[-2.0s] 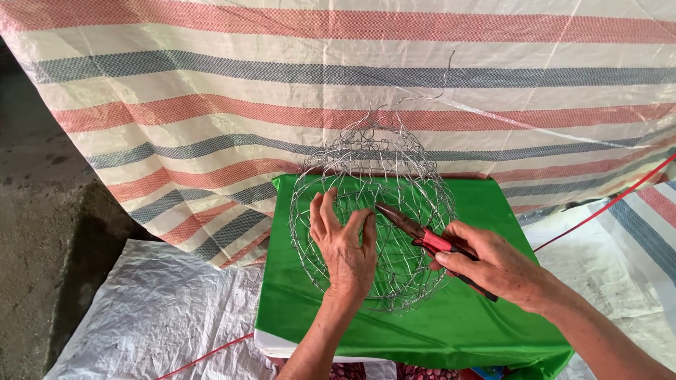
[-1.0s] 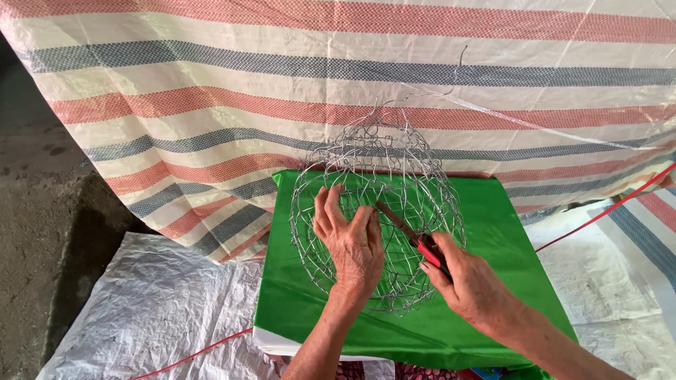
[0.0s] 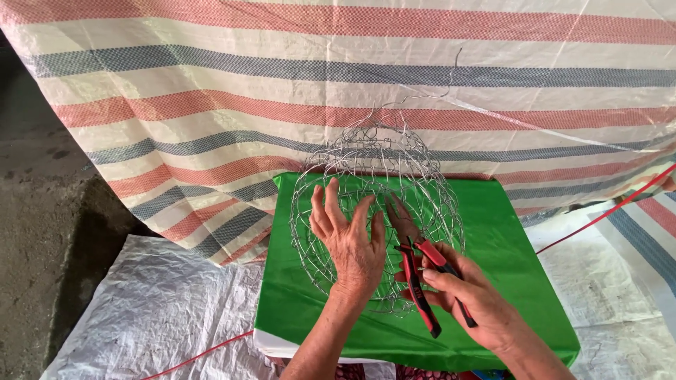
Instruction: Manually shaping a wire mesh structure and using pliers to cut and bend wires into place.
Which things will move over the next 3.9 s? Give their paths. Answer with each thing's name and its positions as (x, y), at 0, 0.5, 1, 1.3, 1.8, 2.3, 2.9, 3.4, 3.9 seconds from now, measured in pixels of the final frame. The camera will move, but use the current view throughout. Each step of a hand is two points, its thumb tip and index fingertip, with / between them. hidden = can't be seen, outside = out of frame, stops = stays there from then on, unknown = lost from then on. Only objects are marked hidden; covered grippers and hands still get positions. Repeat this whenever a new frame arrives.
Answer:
red and black pliers: (414, 249) (409, 247) (407, 246) (406, 247) (408, 249) (390, 267) (368, 246) (365, 241) (347, 234)
left hand: (377, 213)/(373, 199) (377, 212)/(379, 199) (374, 214)/(377, 201) (375, 216)/(377, 202) (378, 219)/(376, 205) (382, 285)/(380, 264) (351, 259)/(360, 249) (342, 248)/(355, 243) (321, 237)/(336, 234)
right hand: (430, 276)/(424, 261) (421, 277)/(416, 258) (417, 277)/(414, 258) (409, 278)/(407, 261) (409, 280)/(409, 262) (399, 297)/(383, 278) (376, 273)/(362, 254) (373, 270)/(354, 251) (360, 262)/(345, 233)

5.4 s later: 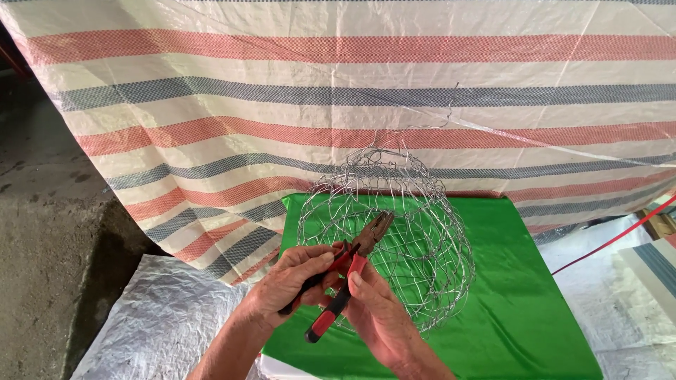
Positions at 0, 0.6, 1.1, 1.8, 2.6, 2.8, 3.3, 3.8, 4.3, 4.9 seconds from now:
left hand: (327, 257)/(347, 251) (339, 269)/(344, 281) (352, 305)/(343, 265) (354, 306)/(340, 260) (351, 343)/(332, 260) (349, 339)/(330, 259) (351, 350)/(323, 255) (347, 329)/(338, 261) (348, 323)/(326, 255) (352, 313)/(329, 249)
right hand: (351, 277)/(337, 261) (358, 273)/(332, 250) (363, 278)/(334, 258) (360, 270)/(333, 268) (349, 289)/(326, 277) (345, 286)/(322, 279) (342, 275)/(320, 274) (343, 274)/(321, 276) (348, 271)/(326, 273) (354, 270)/(331, 267)

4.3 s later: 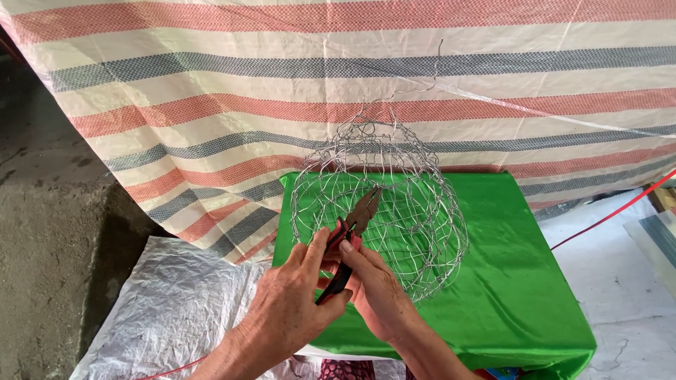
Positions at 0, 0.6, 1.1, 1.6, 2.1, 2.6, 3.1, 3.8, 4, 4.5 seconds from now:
red and black pliers: (348, 236) (351, 233) (352, 241) (376, 262) (441, 229) (453, 204) (440, 197) (434, 193) stops
left hand: (345, 296)/(323, 229) (350, 286)/(325, 224) (328, 266)/(339, 244) (365, 299)/(361, 266) (365, 239)/(358, 215) (381, 217)/(366, 195) (381, 208)/(371, 189) stops
right hand: (344, 245)/(323, 248) (350, 243)/(328, 242) (340, 266)/(329, 260) (371, 292)/(367, 298) (440, 260)/(443, 242) (469, 236)/(477, 232) (456, 227)/(468, 219) (445, 214)/(444, 187) (448, 215)/(445, 191) (452, 224)/(451, 197)

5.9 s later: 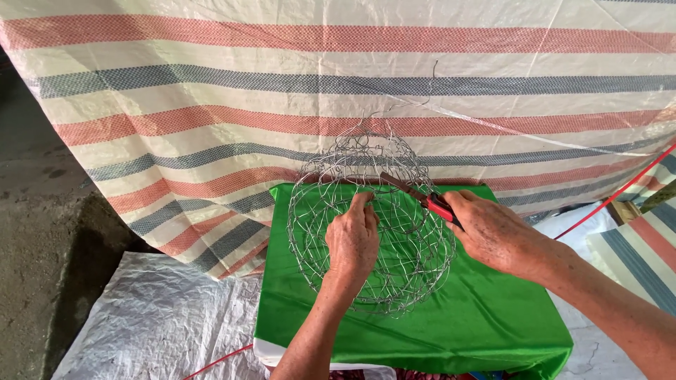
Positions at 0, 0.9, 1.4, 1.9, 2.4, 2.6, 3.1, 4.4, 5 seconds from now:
red and black pliers: (429, 203) (424, 204) (422, 203) (423, 198) (426, 195) (425, 198) (421, 204) (429, 191) (374, 241)
wire mesh basket: (371, 224) (370, 222) (369, 222) (368, 223) (371, 223) (369, 222) (369, 222) (374, 224) (391, 223)
left hand: (367, 210)/(372, 197) (366, 207)/(371, 197) (364, 206)/(369, 195) (363, 205)/(370, 192) (364, 205)/(370, 195) (363, 204)/(370, 194) (362, 204)/(367, 196) (371, 200)/(367, 189) (376, 268)/(391, 267)
right hand: (452, 227)/(449, 209) (447, 230)/(450, 218) (435, 228)/(437, 206) (439, 211)/(437, 183) (441, 207)/(436, 178) (437, 220)/(435, 189) (427, 231)/(429, 206) (432, 212)/(444, 219) (385, 243)/(350, 248)

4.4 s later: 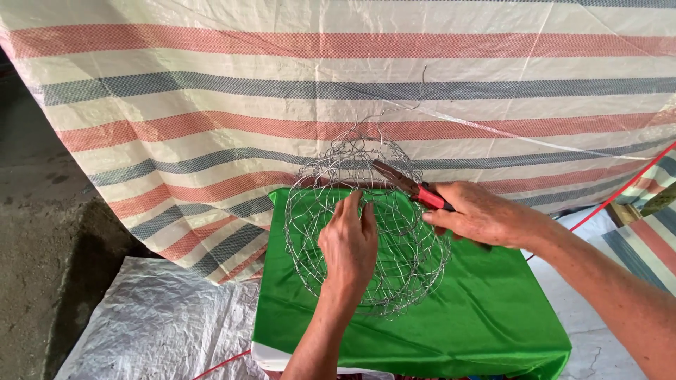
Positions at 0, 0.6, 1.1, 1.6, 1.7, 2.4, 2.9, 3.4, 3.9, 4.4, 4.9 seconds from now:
red and black pliers: (421, 193) (367, 244) (364, 232) (365, 218) (365, 218) (363, 215) (364, 220) (352, 232) (351, 227) (351, 231) (350, 233)
wire mesh basket: (368, 227) (384, 226) (384, 223) stops
left hand: (364, 203)/(361, 193) (370, 270)/(385, 270) (352, 240)/(378, 252) (353, 226)/(379, 236) (352, 225)/(378, 235) (352, 219)/(377, 227) (350, 224)/(384, 231) (342, 241)/(370, 246) (339, 234)/(369, 239) (349, 253)/(361, 253) (348, 259)/(355, 253)
right hand: (425, 215)/(436, 221) (378, 246)/(344, 251) (428, 231)/(427, 208) (415, 228)/(415, 208) (415, 228)/(414, 208) (412, 229)/(411, 211) (414, 228)/(410, 211) (413, 230)/(409, 213) (411, 232)/(409, 214) (409, 237)/(409, 218) (367, 239)/(362, 251)

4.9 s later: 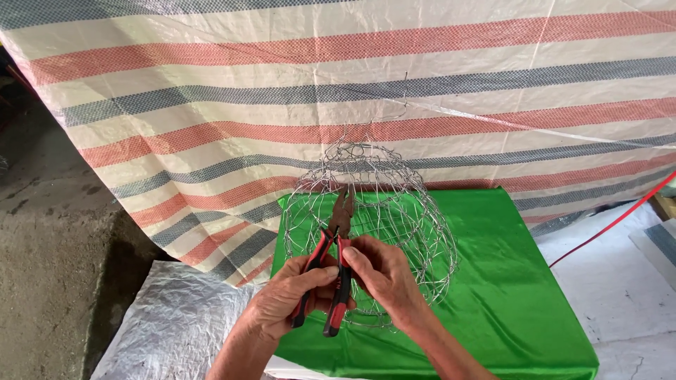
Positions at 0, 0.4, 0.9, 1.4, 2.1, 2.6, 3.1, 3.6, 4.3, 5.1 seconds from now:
red and black pliers: (333, 247) (331, 245) (334, 240) (342, 237) (351, 244) (355, 247) (347, 238) (351, 239) (343, 225) (351, 216)
left hand: (331, 275)/(342, 267) (323, 266)/(341, 271) (326, 255)/(340, 264) (338, 254)/(357, 257) (353, 261)/(360, 256) (359, 263)/(371, 254) (347, 248)/(366, 245) (357, 252)/(366, 249) (334, 228)/(362, 232) (353, 226)/(363, 230)
right hand: (347, 255)/(346, 267) (346, 253)/(342, 260) (348, 245)/(347, 255) (357, 244)/(353, 251) (392, 240)/(410, 212) (392, 245)/(409, 212) (392, 242)/(410, 212) stops

